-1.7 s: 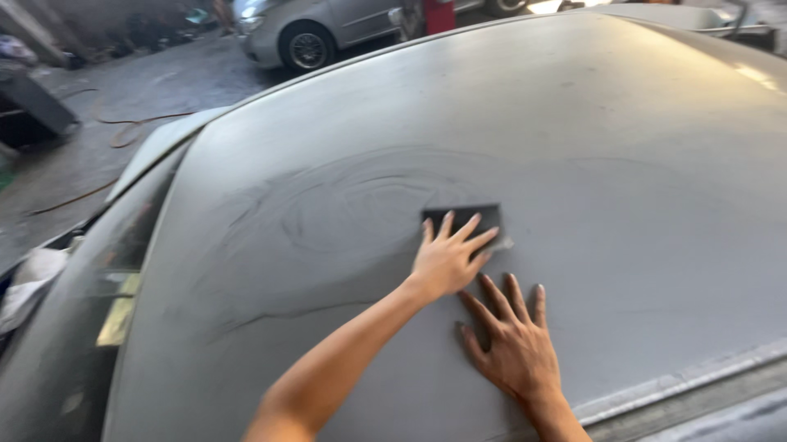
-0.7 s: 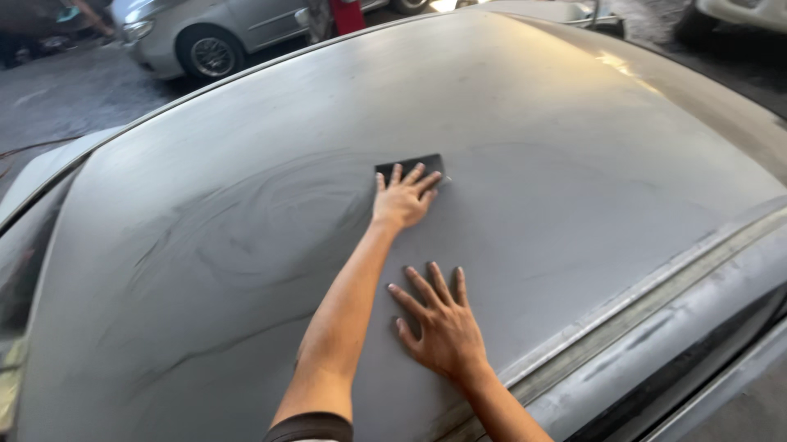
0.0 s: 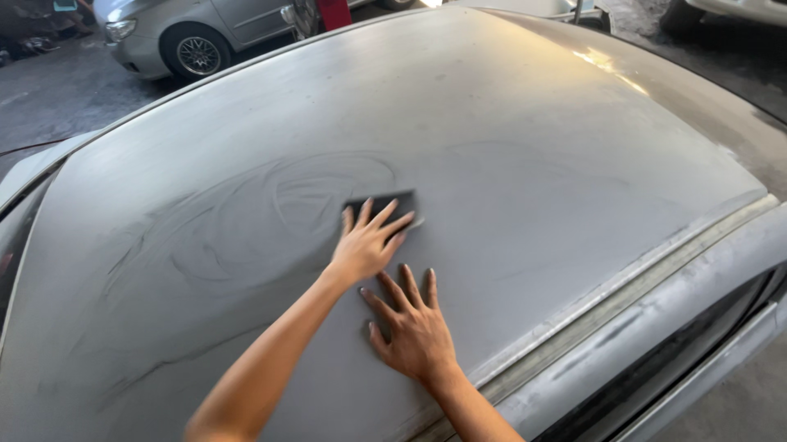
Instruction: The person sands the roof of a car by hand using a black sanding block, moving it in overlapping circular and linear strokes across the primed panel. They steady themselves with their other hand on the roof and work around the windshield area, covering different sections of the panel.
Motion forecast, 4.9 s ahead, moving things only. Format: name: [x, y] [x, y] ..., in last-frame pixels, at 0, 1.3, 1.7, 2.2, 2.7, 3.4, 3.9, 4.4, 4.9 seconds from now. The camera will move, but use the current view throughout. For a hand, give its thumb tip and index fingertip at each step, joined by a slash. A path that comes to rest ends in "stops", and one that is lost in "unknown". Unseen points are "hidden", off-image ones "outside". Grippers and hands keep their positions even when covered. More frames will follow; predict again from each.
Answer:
black sanding block: [380, 211] [254, 227] [383, 207] [225, 270] [332, 167] [381, 197] [232, 270] [354, 163] [305, 260]
left hand: [397, 237]/[404, 216] [281, 251]/[285, 223] [393, 235]/[401, 208] [251, 295]/[253, 264] [361, 177]/[355, 159] [400, 220]/[402, 194] [264, 292]/[264, 260] [378, 173]/[374, 156] [324, 294]/[331, 264]

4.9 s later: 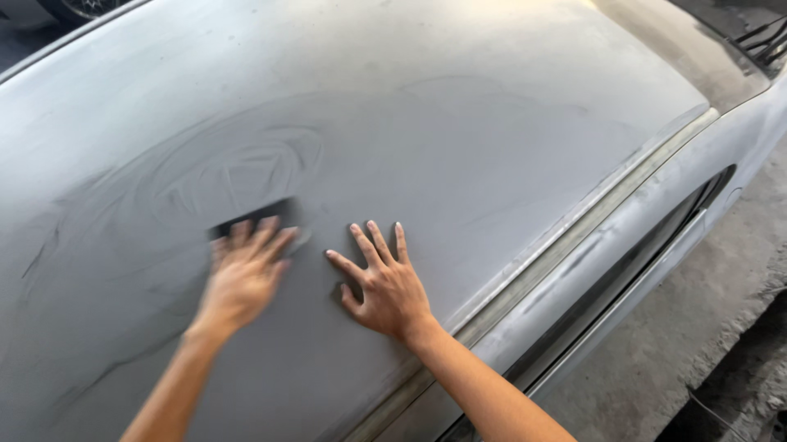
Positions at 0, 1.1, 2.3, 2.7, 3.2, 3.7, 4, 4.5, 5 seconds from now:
black sanding block: [255, 228] [287, 127] [40, 303] [289, 166] [194, 256] [277, 118] [152, 211] [371, 167] [122, 270]
left hand: [283, 262]/[286, 228] [318, 147]/[310, 124] [94, 286]/[73, 263] [316, 179]/[313, 154] [232, 271]/[226, 239] [314, 130]/[300, 106] [190, 208]/[182, 188] [383, 190]/[391, 166] [172, 266]/[160, 233]
right hand: [343, 288]/[329, 249] [351, 285]/[335, 248] [356, 279]/[334, 247] [359, 276]/[342, 244] [345, 279]/[333, 244] stops

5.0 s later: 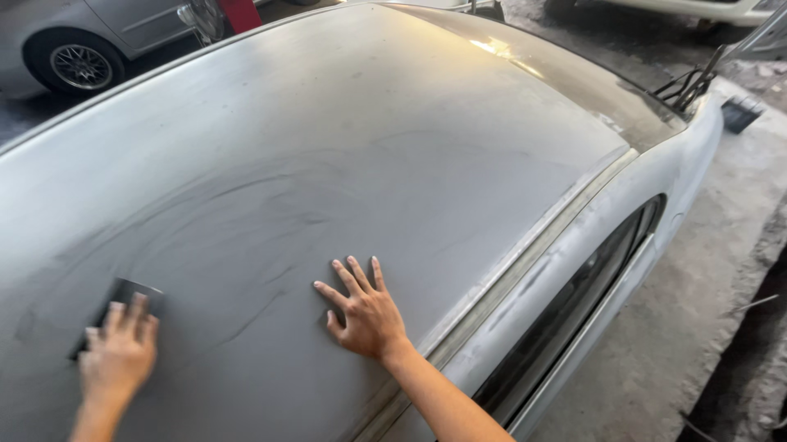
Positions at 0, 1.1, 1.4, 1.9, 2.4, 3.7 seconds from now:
black sanding block: [118, 322] [290, 255] [239, 184] [241, 306] [132, 258] [271, 221]
left hand: [166, 316]/[156, 285] [317, 274]/[315, 244] [268, 196]/[259, 172] [262, 333]/[266, 296] [173, 256]/[163, 232] [299, 233]/[293, 208]
right hand: [331, 314]/[319, 282] [329, 315]/[316, 280] [335, 316]/[323, 283] [328, 318]/[317, 284] [335, 317]/[322, 284] [338, 299]/[323, 270]

